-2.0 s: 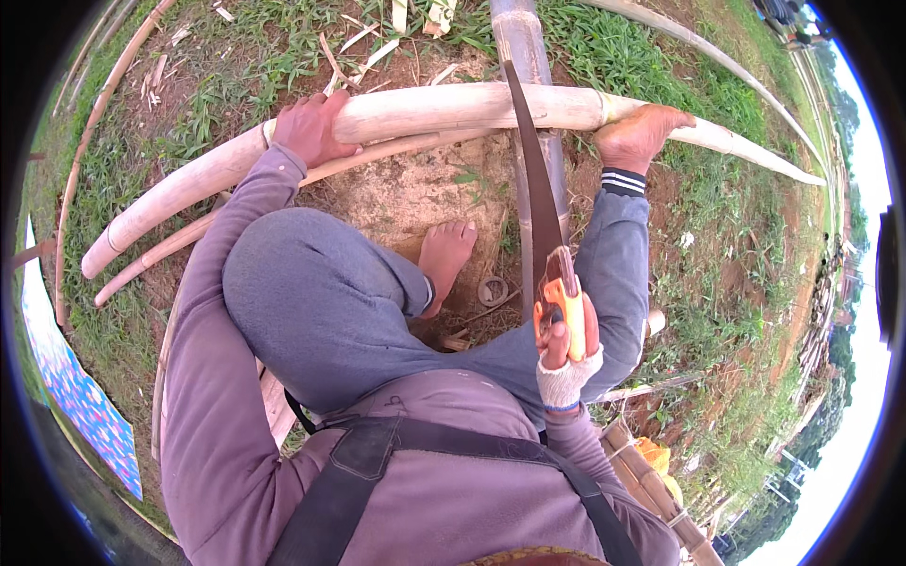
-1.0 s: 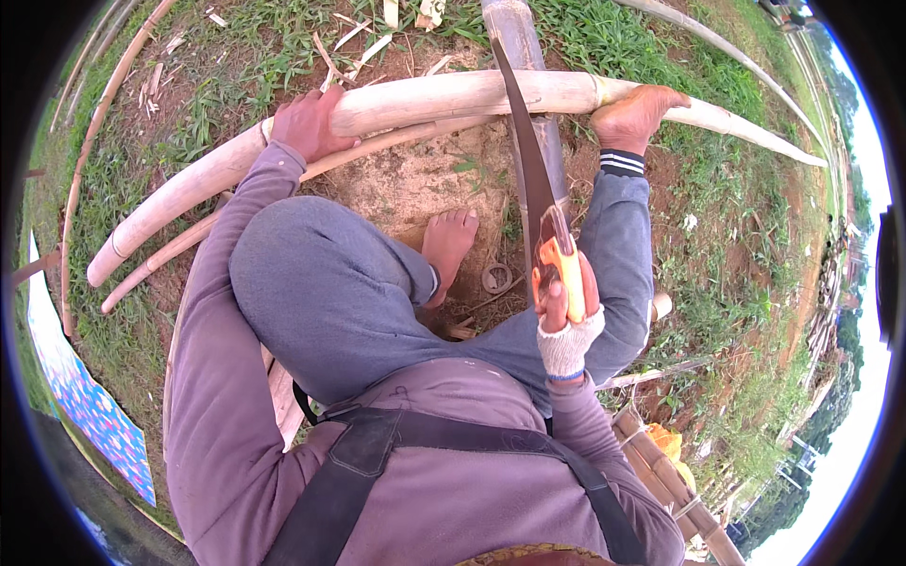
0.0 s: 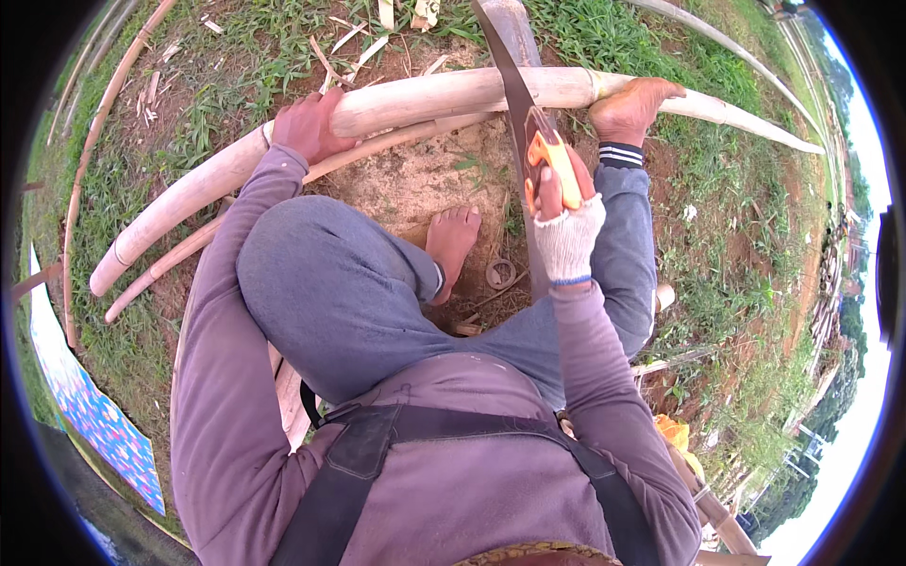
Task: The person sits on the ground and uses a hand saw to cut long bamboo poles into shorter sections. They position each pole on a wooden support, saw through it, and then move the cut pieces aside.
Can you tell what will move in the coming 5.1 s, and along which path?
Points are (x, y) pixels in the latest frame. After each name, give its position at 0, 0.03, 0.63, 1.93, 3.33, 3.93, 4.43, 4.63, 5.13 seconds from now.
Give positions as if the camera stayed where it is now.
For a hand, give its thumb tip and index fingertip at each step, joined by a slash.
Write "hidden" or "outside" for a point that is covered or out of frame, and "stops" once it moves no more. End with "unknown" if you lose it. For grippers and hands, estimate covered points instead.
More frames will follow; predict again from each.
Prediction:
hand saw with orange handle: (531, 125) (525, 145) (530, 171) (529, 166) (522, 152) (528, 184) (514, 117) (510, 132) (510, 132)
long pale bamboo pole: (474, 91) (461, 89) (456, 87) (456, 91) (458, 86) (459, 87) (485, 85) (510, 82) (509, 80)
right hand: (547, 169)/(554, 149) (550, 196)/(559, 173) (552, 232)/(567, 204) (553, 222)/(558, 199) (540, 208)/(555, 181) (548, 253)/(564, 221) (522, 160)/(553, 132) (611, 185)/(640, 174) (621, 197)/(625, 200)

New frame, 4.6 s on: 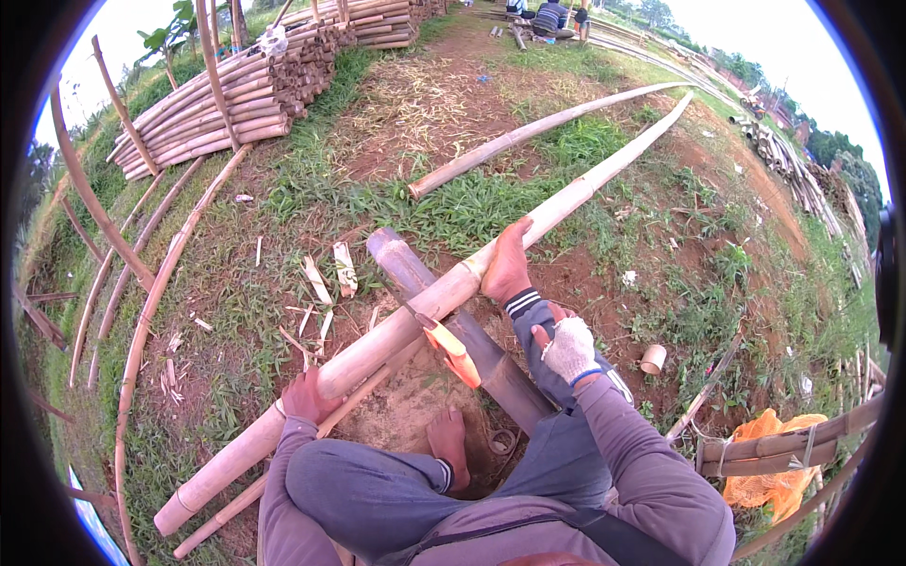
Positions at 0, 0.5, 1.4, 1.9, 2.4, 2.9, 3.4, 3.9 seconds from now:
right hand: (535, 329)/(551, 304) (561, 326)/(569, 324) stops

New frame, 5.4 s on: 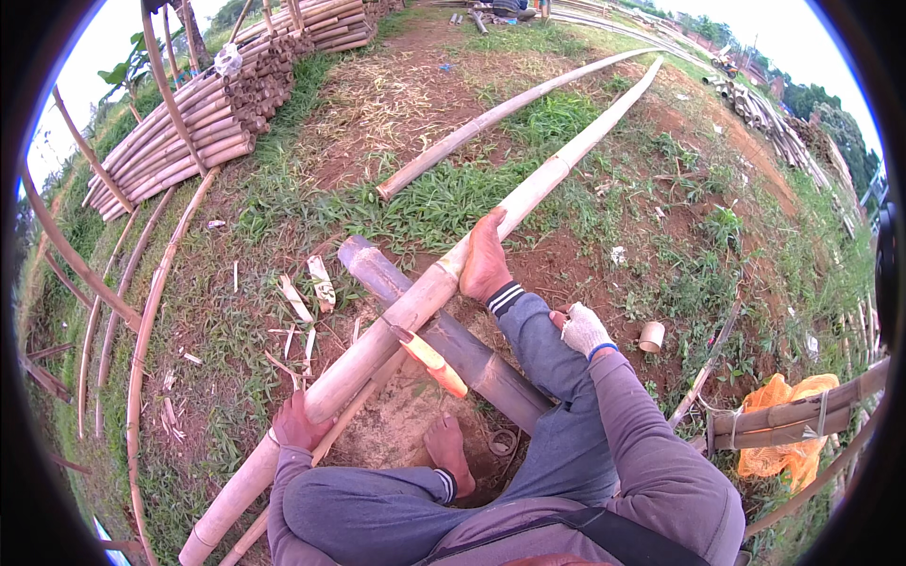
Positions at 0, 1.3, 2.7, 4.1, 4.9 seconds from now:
hand saw with orange handle: (423, 355) (411, 320) (494, 384) (415, 318) (493, 395)
long pale bamboo pole: (416, 306) (376, 341) (381, 344) (383, 338) (376, 345)
right hand: (551, 316)/(557, 313) (418, 345)/(428, 342) (529, 438)/(535, 431) (422, 348)/(430, 344) (529, 441)/(536, 438)

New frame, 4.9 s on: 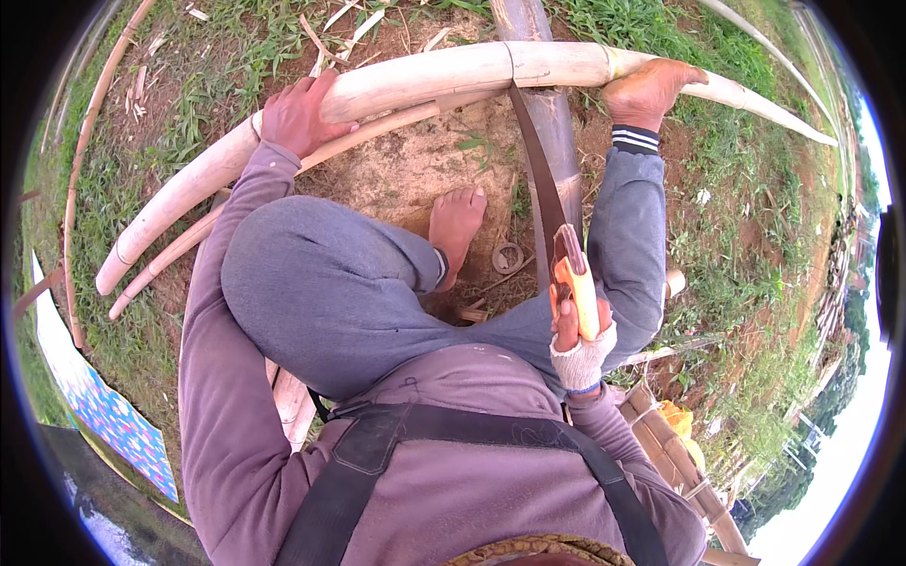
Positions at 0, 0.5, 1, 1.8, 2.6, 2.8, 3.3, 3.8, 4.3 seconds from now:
hand saw with orange handle: (553, 215) (548, 205) (558, 195) (536, 97) (531, 177) (521, 114) (529, 154) (520, 197) (497, 212)
long pale bamboo pole: (474, 68) (467, 66) (490, 68) (489, 68) (483, 66) (492, 65) (491, 63) (655, 78) (655, 78)
short thick bamboo section: hidden hidden hidden hidden hidden hidden hidden (297, 118) (248, 166)
left hand: (348, 126)/(331, 72) (342, 128)/(334, 73) (353, 123)/(356, 69) (350, 122)/(355, 68) (339, 128)/(341, 73) (340, 126)/(344, 71) (337, 123)/(341, 69) (323, 137)/(323, 83) (330, 168)/(294, 113)
right hand: (566, 300)/(570, 301) (561, 282)/(566, 280) (560, 264)/(569, 260) (535, 124)/(546, 129) (536, 227)/(548, 224) (527, 139)/(539, 144) (531, 196)/(540, 197) (518, 236)/(531, 236) (530, 80)/(513, 74)

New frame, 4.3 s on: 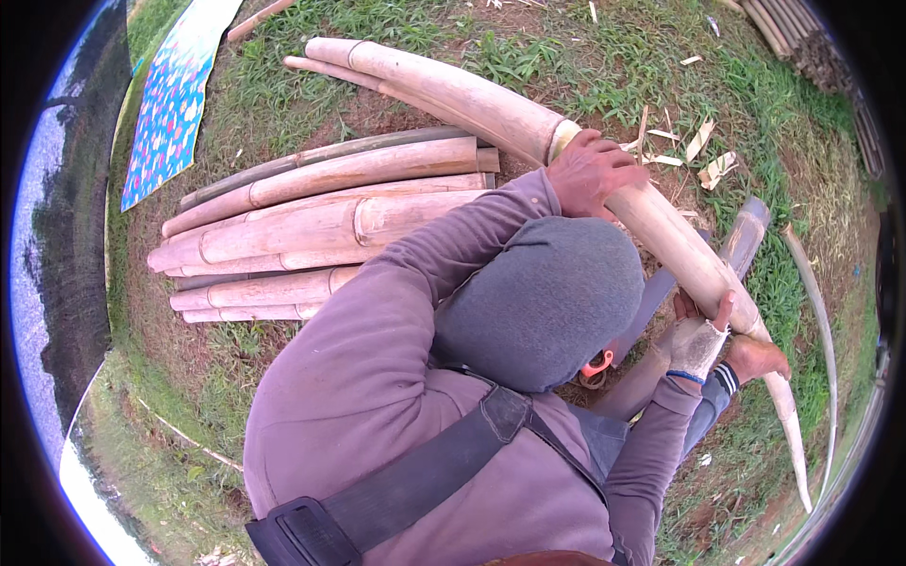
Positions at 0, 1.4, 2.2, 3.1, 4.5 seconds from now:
hand saw with orange handle: (630, 325) (630, 325) (630, 325) (630, 325) (647, 289)
short thick bamboo section: (566, 147) (393, 134) (452, 106) (404, 99) (383, 116)
thin split bamboo strip: (418, 102) (418, 102) (578, 138) (623, 137) (623, 137)
left hand: (614, 217)/(646, 175) (483, 172)/(483, 104) (481, 139)/(494, 91) (452, 138)/(465, 95) (421, 171)/(417, 129)
right hand: (733, 293)/(717, 279) (588, 142)/(583, 149) (638, 235)/(652, 232) (544, 143)/(558, 135) (608, 320)/(615, 312)

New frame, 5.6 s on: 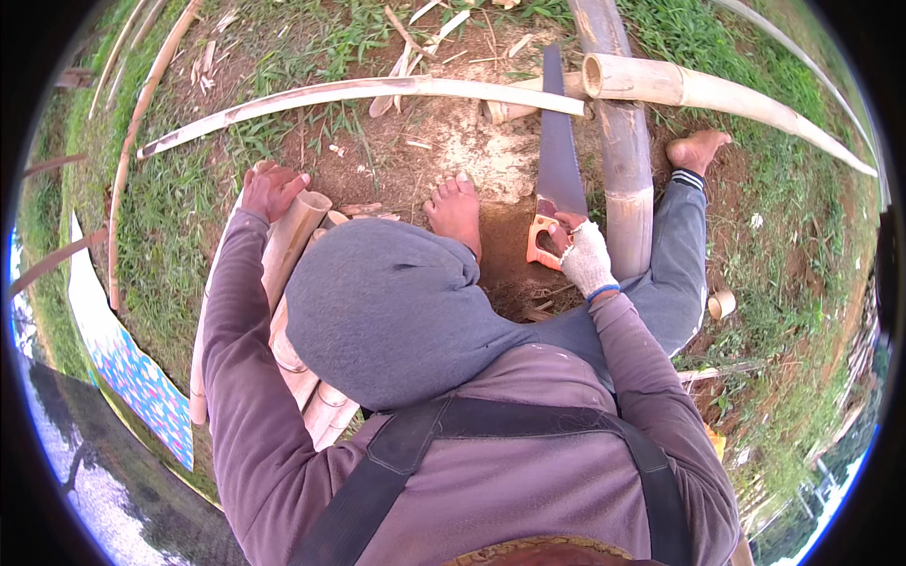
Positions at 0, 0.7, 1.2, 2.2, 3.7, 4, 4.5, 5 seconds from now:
long pale bamboo pole: (729, 99) (744, 103) (761, 101) (501, 59) (353, 56) stops
thin split bamboo strip: (361, 88) (361, 88) (361, 88) (361, 88) (247, 190) (221, 176) (214, 138) (290, 71)
left hand: (309, 176)/(300, 172) (630, 103)/(648, 45) (659, 105)/(658, 47) (248, 116)/(281, 101) (408, 121)/(365, 78) (391, 137)/(359, 123) (374, 91)/(343, 91) (437, 78)/(430, 15)
right hand: (553, 232)/(558, 218) (527, 230)/(524, 226) (552, 212)/(549, 207) (471, 70)/(464, 63) (516, 148)/(511, 117) (491, 120)/(508, 104) (479, 86)/(475, 52) (475, 55)/(477, 27)

